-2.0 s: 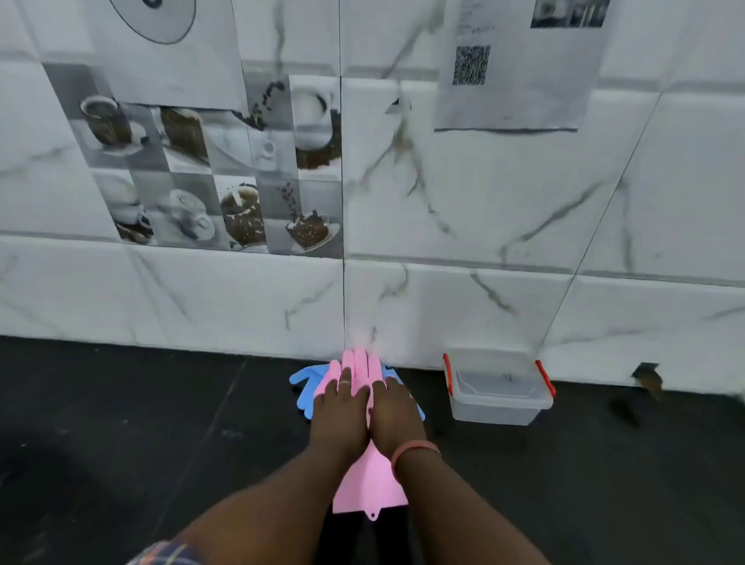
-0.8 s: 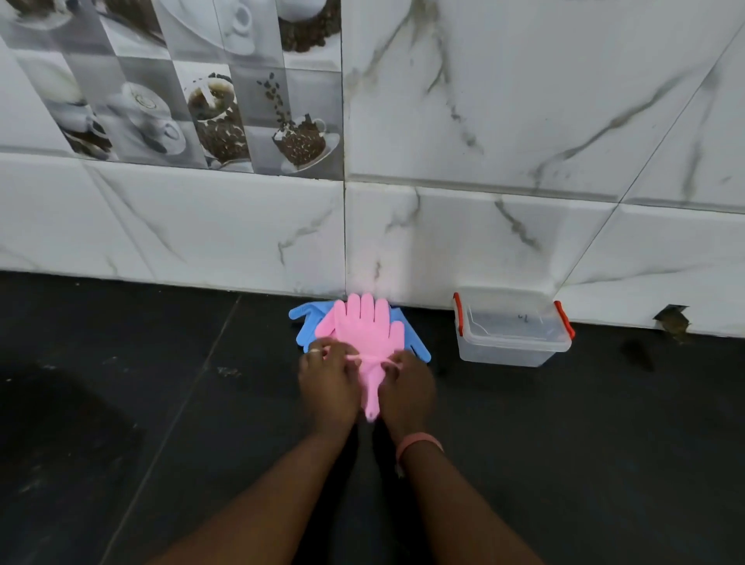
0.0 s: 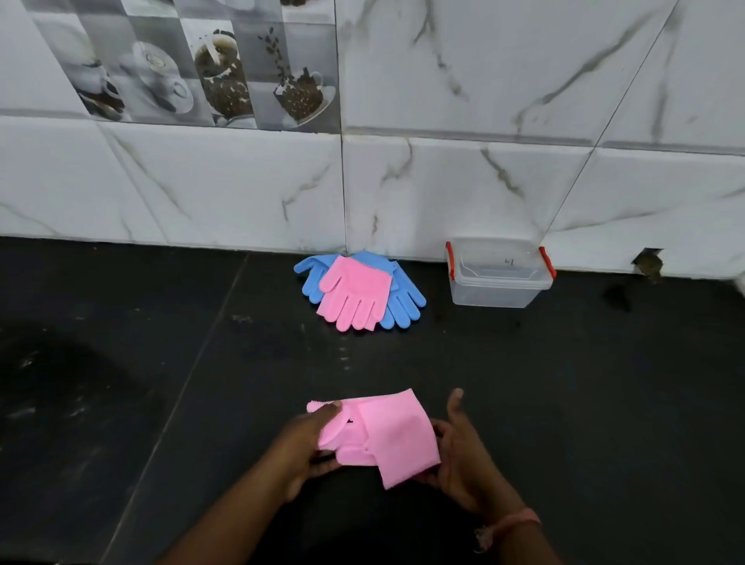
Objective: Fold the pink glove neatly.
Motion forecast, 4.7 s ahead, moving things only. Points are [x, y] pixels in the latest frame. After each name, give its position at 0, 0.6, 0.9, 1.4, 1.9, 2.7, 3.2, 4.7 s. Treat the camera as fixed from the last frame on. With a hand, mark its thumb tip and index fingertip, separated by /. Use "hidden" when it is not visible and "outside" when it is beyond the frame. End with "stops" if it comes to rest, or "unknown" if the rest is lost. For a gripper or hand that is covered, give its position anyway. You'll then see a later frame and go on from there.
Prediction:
pink silicone glove: [378, 436] [388, 438] [399, 431] [391, 422] [383, 412] [384, 426] stops
pink silicone glove: [354, 292] [354, 292] [354, 292] [354, 292] [354, 292] [354, 292] [360, 280] [383, 402]
left hand: [341, 402]/[347, 412] [337, 426]/[346, 417] [321, 413]/[323, 417] [370, 404]/[360, 370] [377, 407]/[368, 379] [349, 394]/[357, 362] [343, 333]/[283, 266] [310, 368]/[341, 366]
right hand: [451, 385]/[408, 417] [428, 412]/[423, 422] [481, 417]/[472, 417] [408, 411]/[420, 379] [394, 373]/[425, 351] [357, 330]/[352, 322] [392, 229]/[378, 218] [447, 407]/[440, 395]

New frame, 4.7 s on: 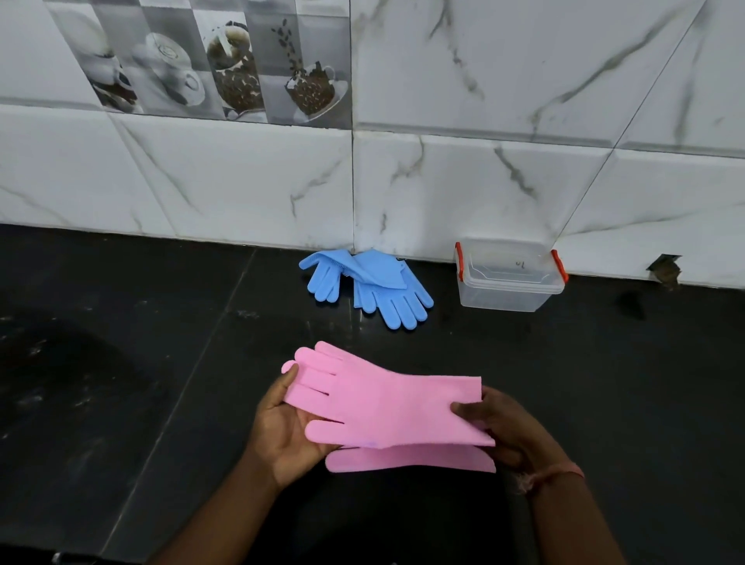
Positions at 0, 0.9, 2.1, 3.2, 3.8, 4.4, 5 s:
pink silicone glove: [387, 404] [404, 421] [395, 424] [399, 423] [403, 422] [397, 422] [386, 421]
left hand: [314, 368]/[346, 366] [327, 398]/[331, 400] [321, 397]/[312, 401] [366, 404]/[370, 378] [378, 410]/[381, 375] [378, 411]/[380, 375] [329, 398]/[308, 367]
right hand: [451, 412]/[445, 398] [492, 405]/[483, 409] [484, 410]/[480, 415] [476, 414]/[485, 394] [477, 411]/[495, 385] [432, 401]/[454, 371] [427, 402]/[450, 368]

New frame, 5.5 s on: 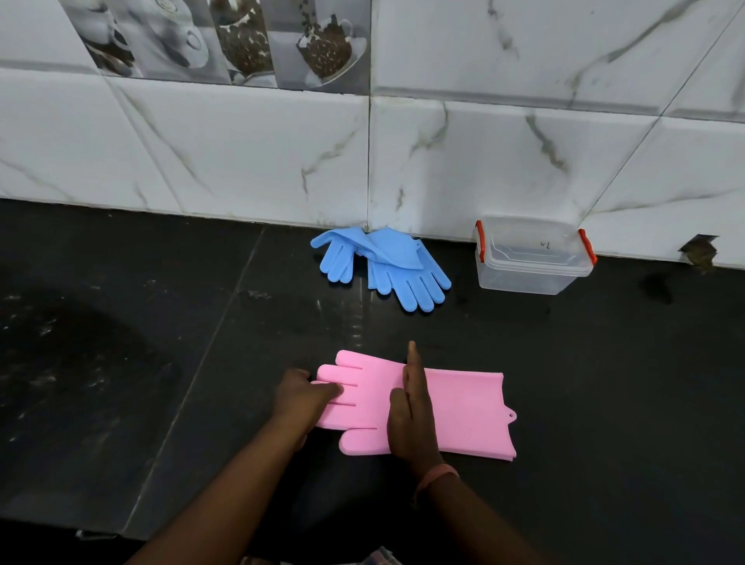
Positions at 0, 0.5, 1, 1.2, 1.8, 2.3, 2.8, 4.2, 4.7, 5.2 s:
pink silicone glove: [413, 409] [411, 408] [412, 406] [414, 408] [448, 405] [481, 411] [481, 412] [496, 439] [533, 407] [553, 358]
left hand: [337, 391]/[320, 386] [347, 383]/[330, 384] [353, 382]/[351, 382] [343, 385]/[347, 376] [434, 359]/[432, 350] [448, 392]/[455, 362] [472, 419]/[469, 372] [503, 415]/[508, 411] [517, 379]/[514, 372] [510, 331]/[523, 335]
right hand: [395, 388]/[413, 346] [399, 389]/[420, 346] [402, 393]/[420, 349] [403, 393]/[419, 349] [425, 353]/[414, 346] [513, 369]/[499, 372] [509, 395]/[521, 374] [527, 420]/[552, 406] [554, 384]/[545, 384] [562, 321]/[565, 342]

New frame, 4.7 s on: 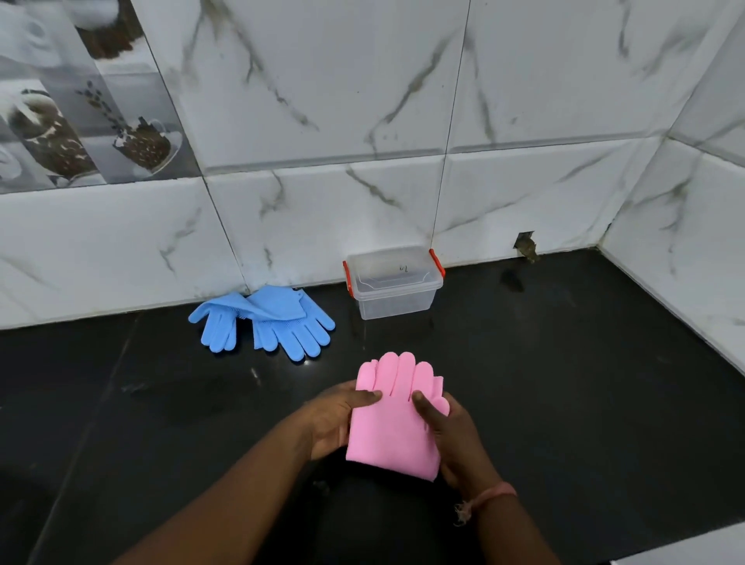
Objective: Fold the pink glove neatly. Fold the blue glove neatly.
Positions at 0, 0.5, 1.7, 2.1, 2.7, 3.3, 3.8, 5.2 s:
pink silicone glove: [396, 419] [414, 369] [412, 357] stops
blue silicone glove: [291, 324] [291, 324] [291, 324] [275, 316] [237, 371] [284, 420] [278, 433] [305, 519]
left hand: [385, 397]/[389, 391] [385, 354]/[395, 353] [281, 358]/[278, 342] [252, 374]/[254, 365] [189, 337]/[238, 335] [196, 415]/[224, 434] [247, 457]/[249, 456] [270, 397]/[276, 374]
right hand: [414, 391]/[413, 393] [423, 332]/[432, 349] [299, 362]/[295, 351] [293, 329]/[293, 340] [246, 341]/[222, 341] [341, 365]/[334, 351] [314, 383]/[320, 381] [276, 356]/[273, 348]

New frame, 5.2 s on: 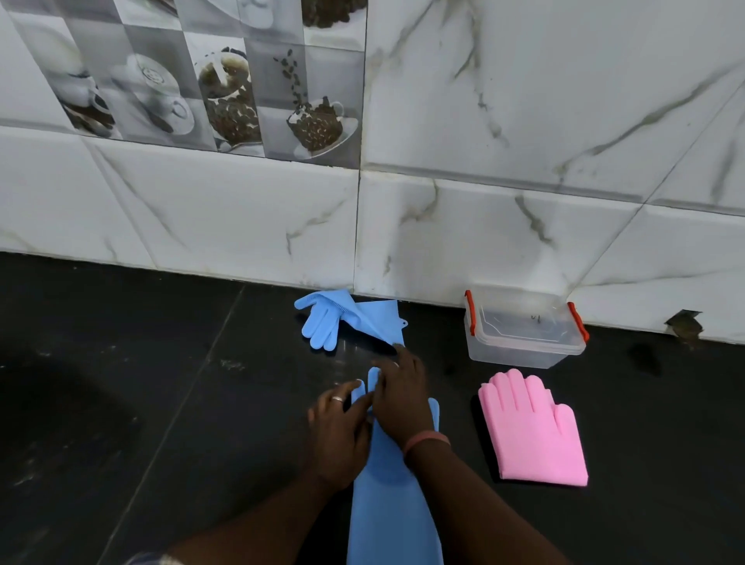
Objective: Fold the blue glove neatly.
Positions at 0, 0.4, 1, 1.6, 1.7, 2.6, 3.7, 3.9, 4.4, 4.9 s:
blue silicone glove: [347, 316] [336, 308] [402, 403] [390, 472] [394, 473] [400, 467] [395, 490] stops
left hand: [366, 423]/[374, 397] [369, 416]/[375, 386] [332, 409]/[348, 406] [371, 441]/[396, 438] [376, 444]/[397, 438] [387, 448]/[389, 415] [372, 538]/[352, 515] [361, 544]/[348, 531] [355, 548]/[340, 542] [362, 529]/[345, 534]
right hand: [380, 379]/[376, 367] [364, 314]/[363, 310] [414, 356]/[397, 364] [420, 444]/[434, 471] [420, 453]/[436, 473] [417, 435]/[419, 419] [427, 539]/[432, 533] [430, 544]/[429, 539] [423, 549]/[447, 549] [435, 540]/[453, 541]

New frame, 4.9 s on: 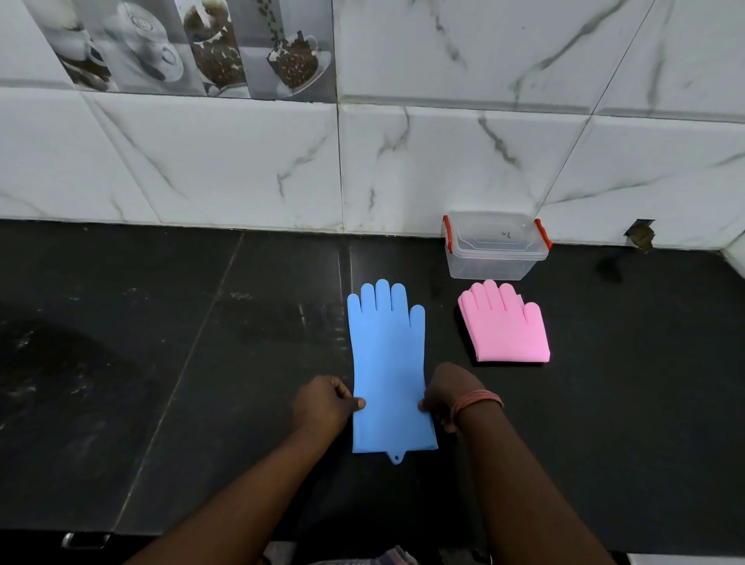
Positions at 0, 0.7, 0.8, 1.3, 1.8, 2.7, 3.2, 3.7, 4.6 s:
blue silicone glove: [389, 369] [389, 372] [389, 371] [388, 372] [388, 336] [384, 322] [383, 324] [401, 288] [430, 324]
left hand: [364, 401]/[350, 404] [362, 371]/[374, 352] [343, 374]/[364, 366] [352, 382]/[362, 376] [359, 358]/[358, 366] [362, 320]/[355, 335] [354, 314]/[337, 310] [389, 289]/[384, 279] [398, 310]/[416, 303]
right hand: [423, 406]/[437, 401] [411, 354]/[403, 345] [424, 360]/[407, 353] [426, 385]/[411, 376] [421, 363]/[413, 360] [405, 314]/[414, 333] [403, 309]/[423, 305] [419, 295]/[422, 282] [470, 274]/[457, 276]

